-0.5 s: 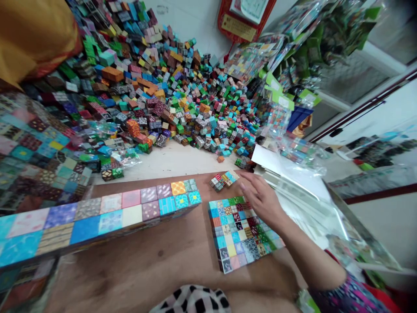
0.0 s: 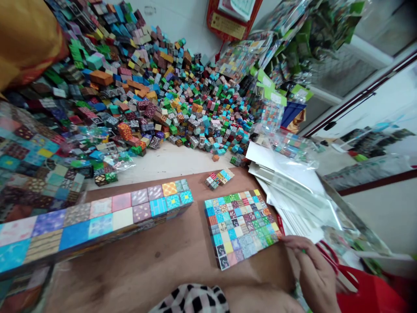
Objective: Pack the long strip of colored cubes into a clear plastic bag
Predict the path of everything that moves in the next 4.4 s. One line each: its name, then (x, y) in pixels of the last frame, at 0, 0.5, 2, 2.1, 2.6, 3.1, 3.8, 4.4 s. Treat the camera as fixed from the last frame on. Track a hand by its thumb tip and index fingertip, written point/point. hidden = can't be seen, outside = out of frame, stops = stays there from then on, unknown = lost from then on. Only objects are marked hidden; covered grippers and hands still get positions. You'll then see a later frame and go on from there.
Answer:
right hand: (295, 248)/(287, 247) (287, 251)/(282, 246) (284, 253)/(278, 243) (284, 253)/(278, 243) (284, 253)/(279, 244) (285, 251)/(279, 244) (285, 250)/(279, 245) (280, 246)/(279, 241)

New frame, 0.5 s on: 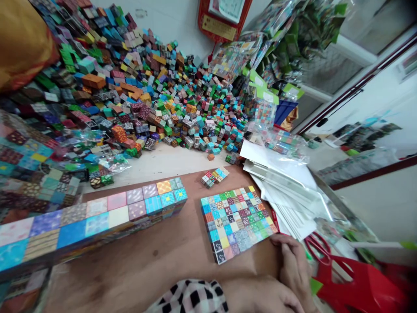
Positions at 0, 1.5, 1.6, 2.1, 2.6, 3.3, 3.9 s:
right hand: (282, 244)/(277, 239) (279, 246)/(273, 237) (279, 246)/(273, 236) (278, 246)/(273, 237) (279, 244)/(274, 237) (279, 242)/(274, 238) (274, 240)/(273, 235)

